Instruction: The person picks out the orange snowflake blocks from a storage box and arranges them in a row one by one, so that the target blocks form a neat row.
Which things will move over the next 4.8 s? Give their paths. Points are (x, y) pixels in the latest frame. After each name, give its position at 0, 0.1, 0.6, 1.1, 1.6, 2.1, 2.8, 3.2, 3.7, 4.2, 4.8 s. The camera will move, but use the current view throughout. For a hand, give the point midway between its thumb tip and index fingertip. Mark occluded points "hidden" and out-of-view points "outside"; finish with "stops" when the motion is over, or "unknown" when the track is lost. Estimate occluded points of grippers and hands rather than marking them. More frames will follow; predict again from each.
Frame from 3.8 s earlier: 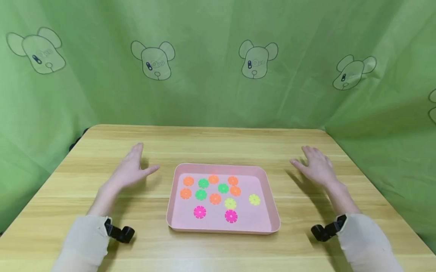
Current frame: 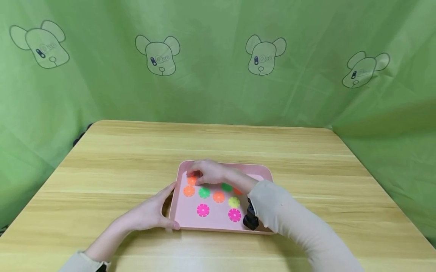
orange snowflake block: (192, 181) (192, 181) (191, 184) (191, 183) (195, 180) (197, 174) (227, 164) (254, 158) (279, 165) (292, 173) (287, 182)
right hand: (202, 179) (202, 179) (203, 184) (203, 184) (205, 181) (207, 173) (239, 161) (265, 155) (290, 163) (303, 171) (300, 179)

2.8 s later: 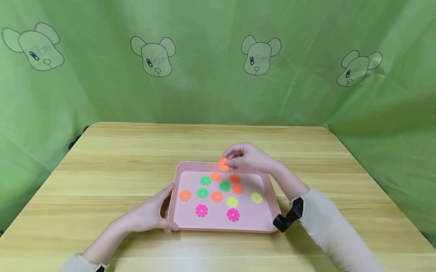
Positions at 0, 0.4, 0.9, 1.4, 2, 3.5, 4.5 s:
orange snowflake block: (224, 164) (251, 157) (276, 164) (289, 172) (285, 181) (280, 185) (281, 185)
right hand: (236, 160) (262, 155) (287, 162) (300, 170) (297, 177) (291, 180) (298, 174)

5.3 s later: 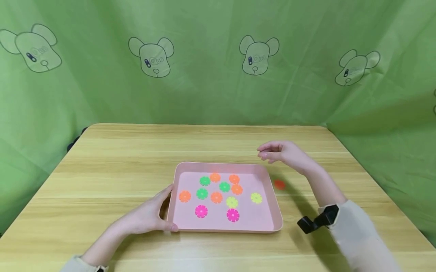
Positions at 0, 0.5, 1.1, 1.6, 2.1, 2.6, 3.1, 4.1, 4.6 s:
orange snowflake block: (185, 196) (185, 196) (185, 196) (185, 196) (185, 196) (185, 196) (185, 195) (188, 192) (194, 183)
right hand: (269, 153) (246, 152) (215, 166) (202, 176) (197, 188) (196, 193) (198, 193) (201, 186) (208, 179)

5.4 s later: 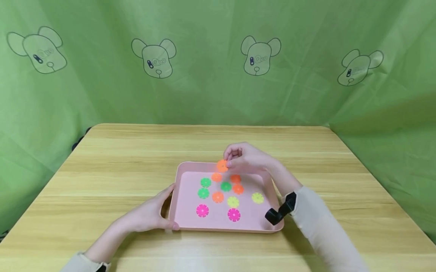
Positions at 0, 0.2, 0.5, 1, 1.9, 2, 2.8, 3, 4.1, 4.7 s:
orange snowflake block: (223, 165) (230, 165) (245, 165) (274, 169) (300, 176) (299, 177) (295, 183) stops
right hand: (236, 163) (244, 162) (258, 162) (287, 167) (313, 175) (312, 176) (307, 180) (306, 180) stops

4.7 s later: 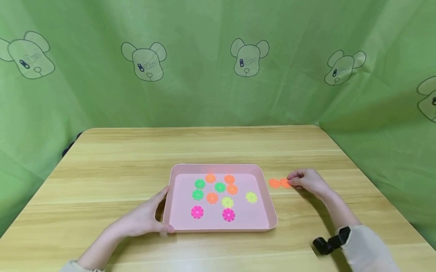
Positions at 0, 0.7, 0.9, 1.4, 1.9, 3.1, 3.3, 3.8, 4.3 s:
right hand: (296, 180) (299, 174) (300, 170) (294, 161) (275, 155) (227, 173) (223, 177) (220, 189) (223, 195)

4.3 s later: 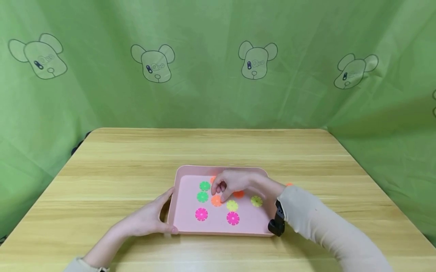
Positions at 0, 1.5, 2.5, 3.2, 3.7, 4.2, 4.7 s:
orange snowflake block: (217, 200) (218, 198) (222, 190) (231, 183) (248, 180) (267, 178) (286, 180)
right hand: (228, 198) (229, 194) (233, 186) (242, 180) (258, 176) (279, 176) (298, 178)

